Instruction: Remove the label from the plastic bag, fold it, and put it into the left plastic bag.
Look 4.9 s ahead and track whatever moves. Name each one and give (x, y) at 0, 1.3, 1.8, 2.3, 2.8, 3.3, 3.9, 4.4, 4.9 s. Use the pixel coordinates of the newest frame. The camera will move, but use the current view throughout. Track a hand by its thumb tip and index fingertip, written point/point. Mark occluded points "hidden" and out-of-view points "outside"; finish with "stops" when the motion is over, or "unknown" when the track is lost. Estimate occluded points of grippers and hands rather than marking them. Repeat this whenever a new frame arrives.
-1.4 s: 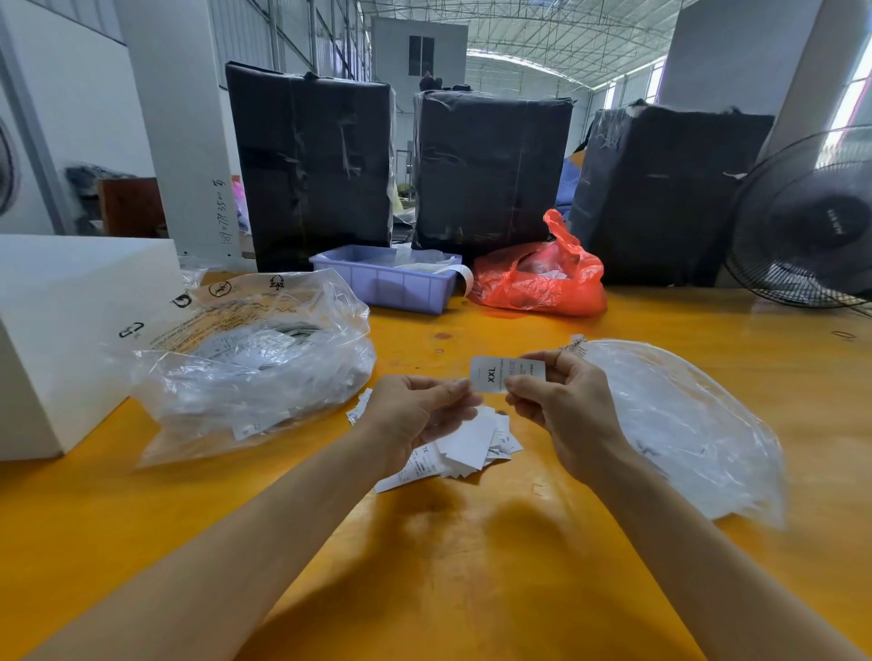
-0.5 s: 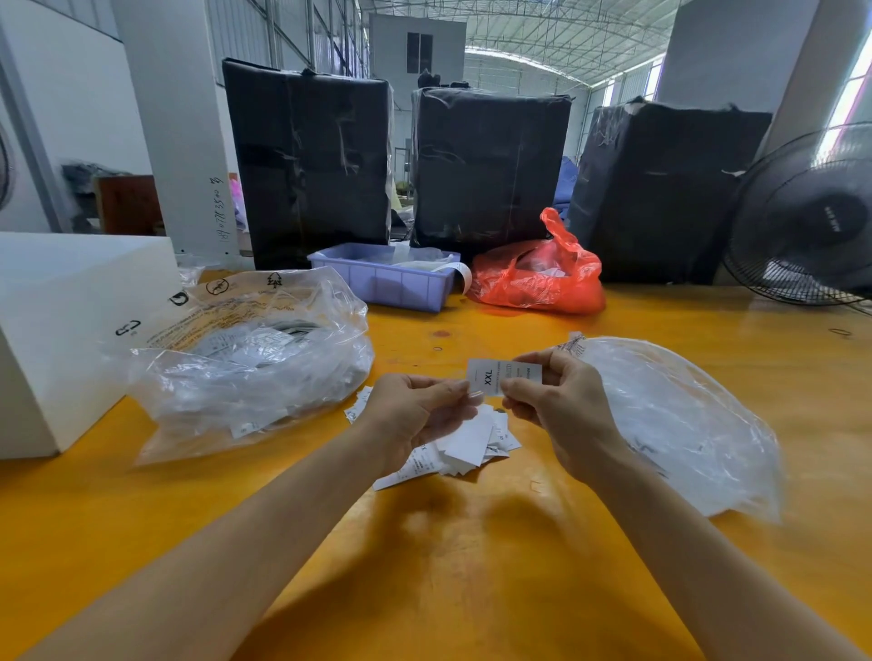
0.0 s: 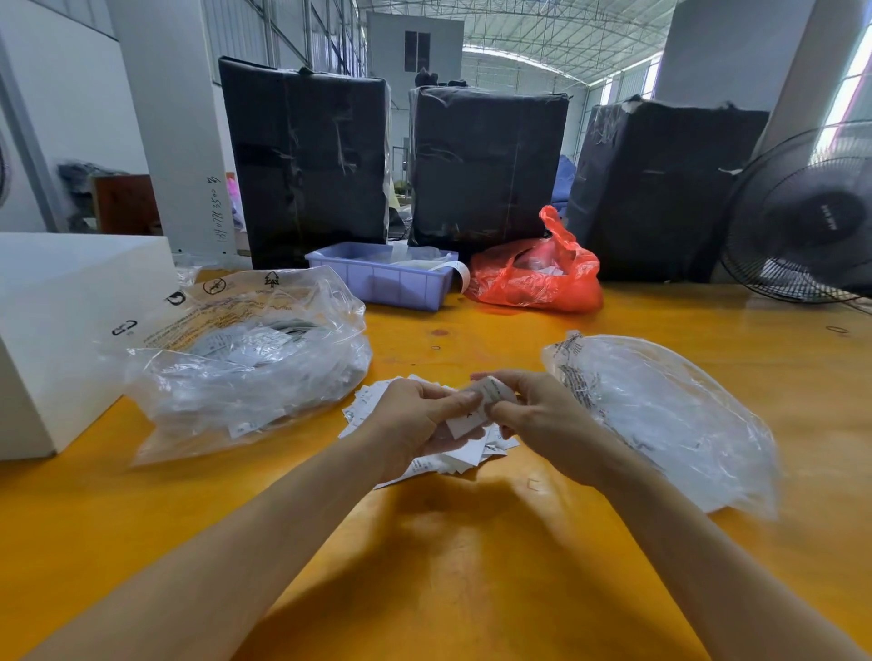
white XXL size label: (478, 406) (367, 307) (231, 331) (236, 337) (242, 345) stops
white S size label: (465, 432) (465, 432) (465, 432) (465, 432) (465, 432) (465, 432) (484, 429) (508, 389) (509, 381)
left hand: (479, 397)/(481, 407) (348, 318)/(344, 320) (226, 346)/(214, 336) (270, 337)/(242, 318) (459, 335)/(433, 304) (484, 386)/(474, 387) (443, 376)/(428, 369) (445, 390)/(434, 370) (472, 384)/(456, 379)
right hand: (484, 405)/(464, 379) (644, 352)/(637, 349) (643, 392)/(643, 406) (615, 376)/(641, 393) (594, 324)/(591, 334) (498, 347)/(479, 382) (444, 469)/(457, 413) (520, 371)/(498, 375) (514, 369)/(511, 366)

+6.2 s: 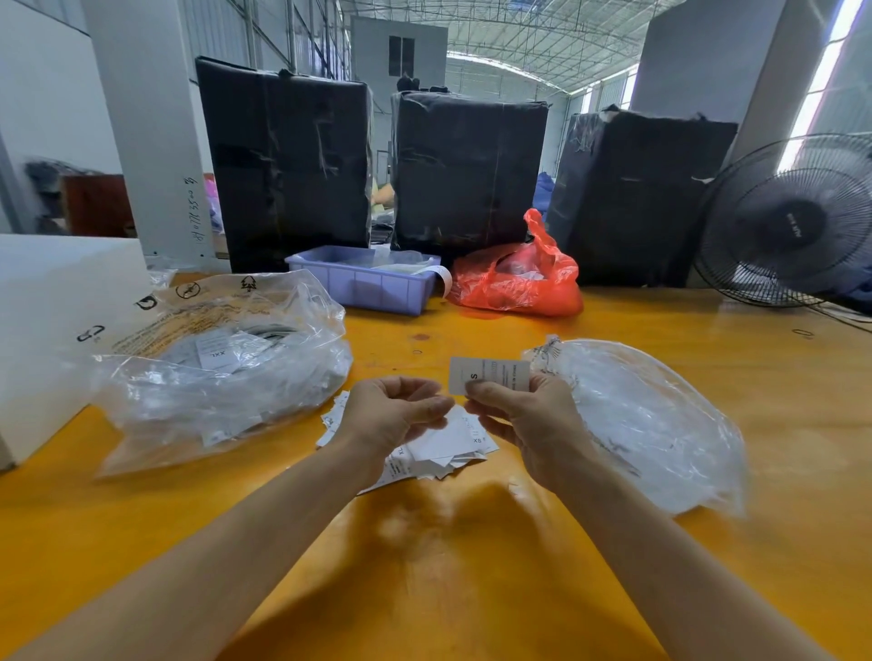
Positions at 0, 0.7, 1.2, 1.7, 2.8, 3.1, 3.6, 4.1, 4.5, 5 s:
white S size label: (489, 377) (490, 372) (474, 392) (466, 408) (484, 385) (482, 387) (461, 416) (443, 411) (424, 413) (461, 396)
left hand: (455, 405)/(441, 390) (458, 402)/(438, 387) (452, 403)/(435, 389) (441, 390)/(433, 394) (449, 396)/(441, 391) (449, 396)/(441, 391) (445, 393)/(438, 395) (446, 387)/(439, 394) (434, 367)/(435, 378) (448, 409)/(444, 409)
right hand: (463, 385)/(473, 381) (468, 379)/(474, 374) (454, 401)/(459, 399) (454, 414)/(470, 399) (473, 376)/(484, 371) (471, 380)/(485, 374) (459, 410)/(456, 408) (458, 392)/(464, 375) (427, 407)/(438, 369) (485, 379)/(482, 376)

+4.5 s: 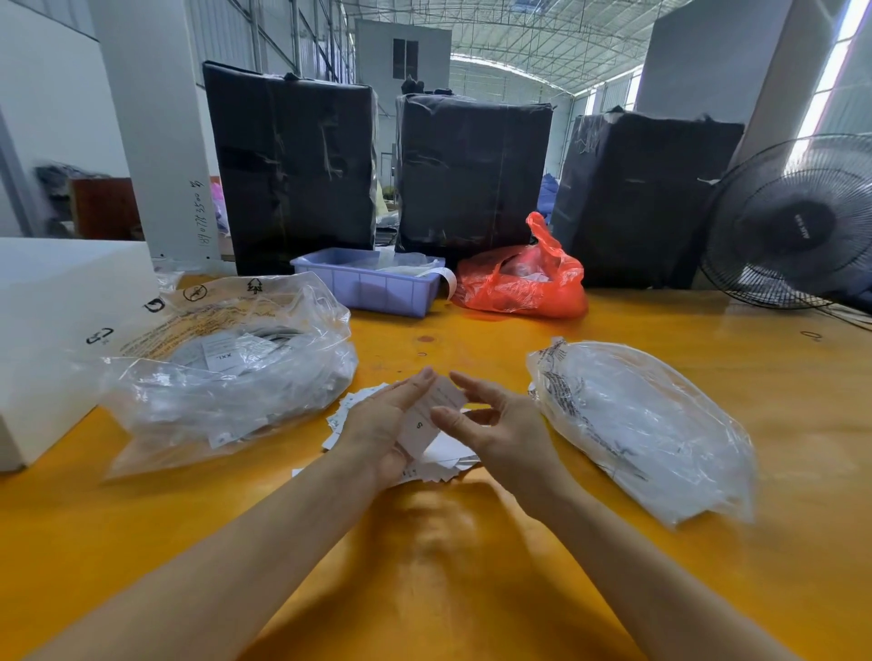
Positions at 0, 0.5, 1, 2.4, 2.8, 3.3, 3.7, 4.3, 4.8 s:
white S size label: (429, 416) (466, 398) (280, 315) hidden hidden hidden hidden hidden hidden
white printed label: hidden hidden hidden hidden hidden (451, 450) (454, 441) (481, 414) (490, 395)
left hand: (439, 370)/(440, 380) (454, 411)/(449, 411) (262, 316)/(256, 313) (474, 420)/(466, 415) (473, 411)/(468, 410) (419, 386)/(404, 382) (420, 394)/(413, 380) (441, 393)/(442, 396) (458, 404)/(464, 409)
right hand: (432, 409)/(443, 371) (490, 381)/(488, 378) (620, 386)/(612, 378) (466, 393)/(481, 367) (459, 405)/(467, 385) (420, 443)/(421, 425) (450, 444)/(447, 442) (484, 399)/(481, 392) (486, 380)/(477, 367)

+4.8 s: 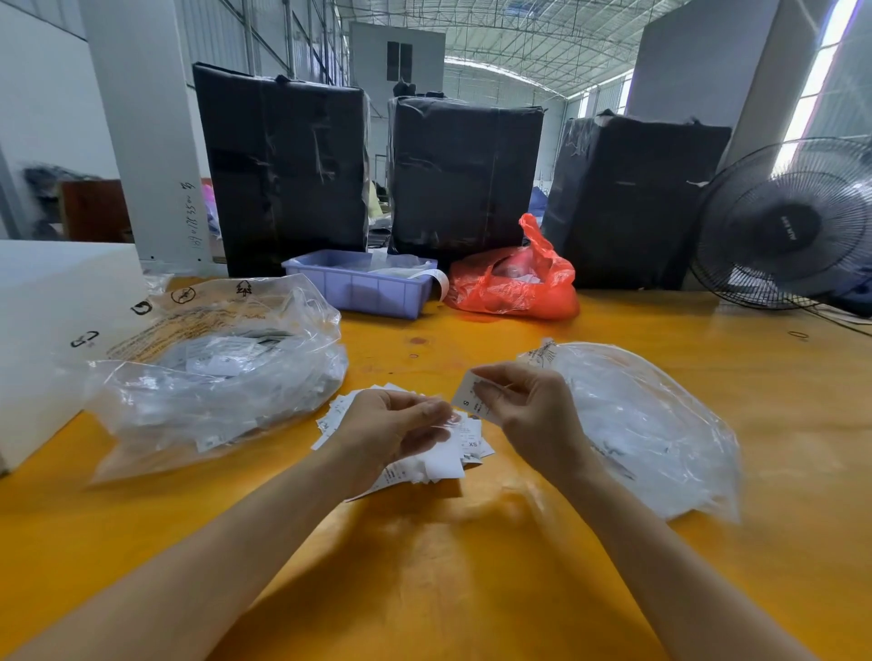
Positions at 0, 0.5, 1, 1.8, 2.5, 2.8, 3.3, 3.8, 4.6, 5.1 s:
white printed label: (480, 397) (474, 401) (464, 429) (417, 416) (419, 364) (247, 328) hidden hidden hidden hidden
white printed label: (443, 462) (443, 462) (443, 462) (443, 462) (443, 462) (443, 462) (443, 462) (443, 462) (443, 462) (468, 409)
left hand: (448, 405)/(453, 411) (448, 409)/(457, 415) (452, 418)/(457, 424) (430, 373)/(435, 384) (396, 364)/(396, 368) (226, 334)/(219, 336) (237, 321)/(215, 291) (349, 336)/(345, 309) (436, 407)/(438, 405) (408, 390)/(404, 383)
right hand: (476, 381)/(466, 368) (474, 388)/(463, 374) (449, 422)/(445, 381) (432, 405)/(428, 378) (516, 363)/(510, 359) (595, 407)/(608, 404) (586, 402)/(594, 386) (621, 333)/(616, 339) (461, 392)/(462, 374) (480, 392)/(462, 400)

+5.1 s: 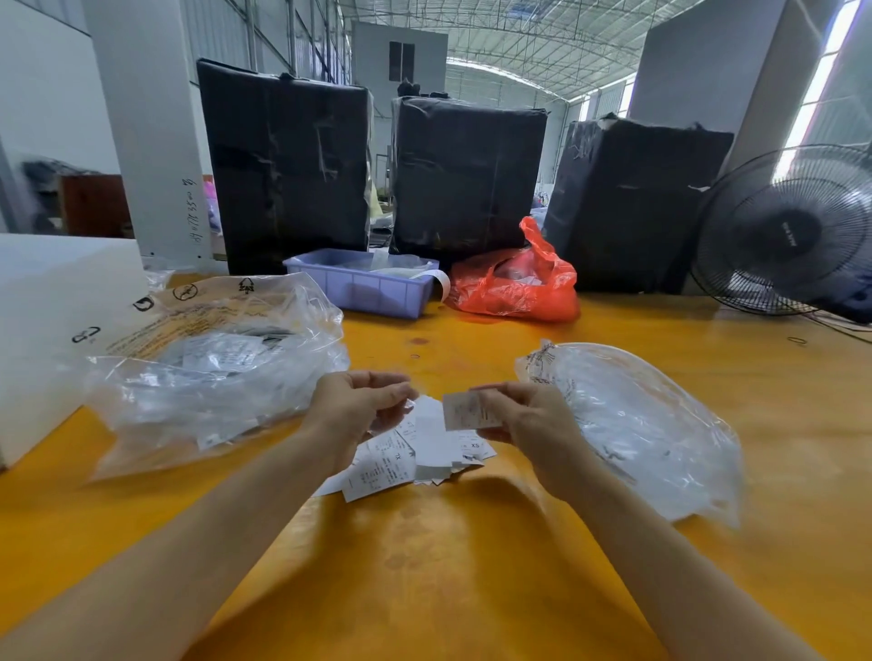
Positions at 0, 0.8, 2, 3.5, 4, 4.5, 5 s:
white printed label: (471, 410) (462, 413) (466, 406) (484, 382) stops
left hand: (411, 390)/(408, 384) (426, 395)/(431, 394) (457, 434)/(442, 377) (467, 429)/(458, 424) (468, 429)/(459, 422) (465, 433)/(457, 419) (458, 426)/(453, 404)
right hand: (483, 394)/(465, 401) (460, 410)/(460, 397) (466, 398)/(463, 411) (469, 389)/(478, 374) (468, 393)/(477, 378) (467, 397)/(473, 382) (472, 391)/(478, 378)

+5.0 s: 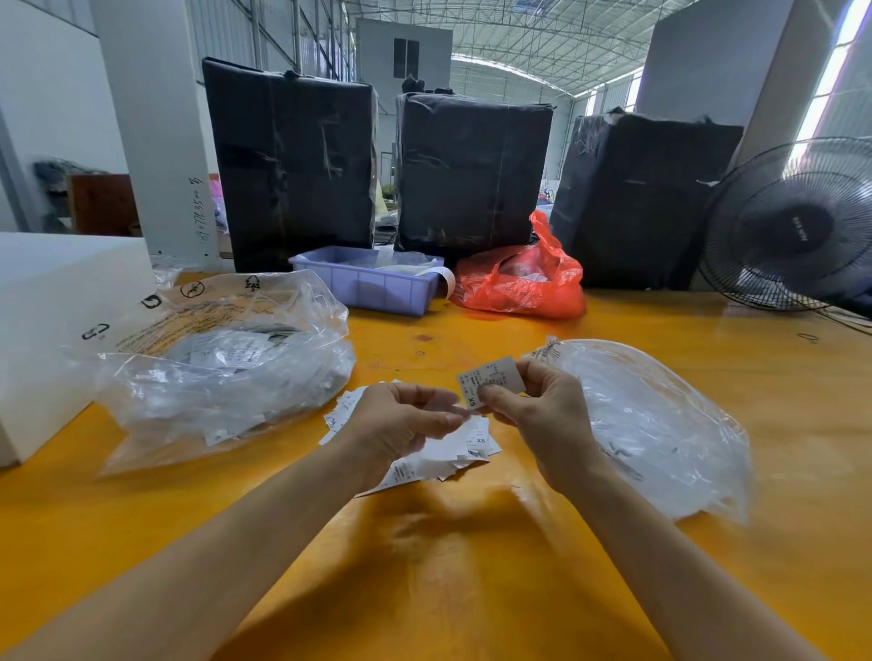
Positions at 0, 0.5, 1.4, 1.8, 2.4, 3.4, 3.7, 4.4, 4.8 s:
white printed label: (490, 383) (487, 385) (488, 385) (489, 384) (463, 401) (450, 416) (452, 419) (501, 377) (485, 378)
left hand: (463, 422)/(458, 401) (465, 420)/(457, 404) (466, 417)/(455, 399) (468, 420)/(457, 401) (461, 417)/(449, 403) (469, 414)/(456, 411) (454, 392)/(452, 405) (442, 387)/(433, 379) (451, 401)/(436, 381)
right hand: (477, 387)/(483, 374) (472, 391)/(480, 377) (471, 390)/(479, 378) (473, 388)/(480, 375) (477, 398)/(452, 410) (465, 401)/(448, 390) (470, 395)/(457, 391) (504, 364)/(509, 372) (474, 385)/(481, 373)

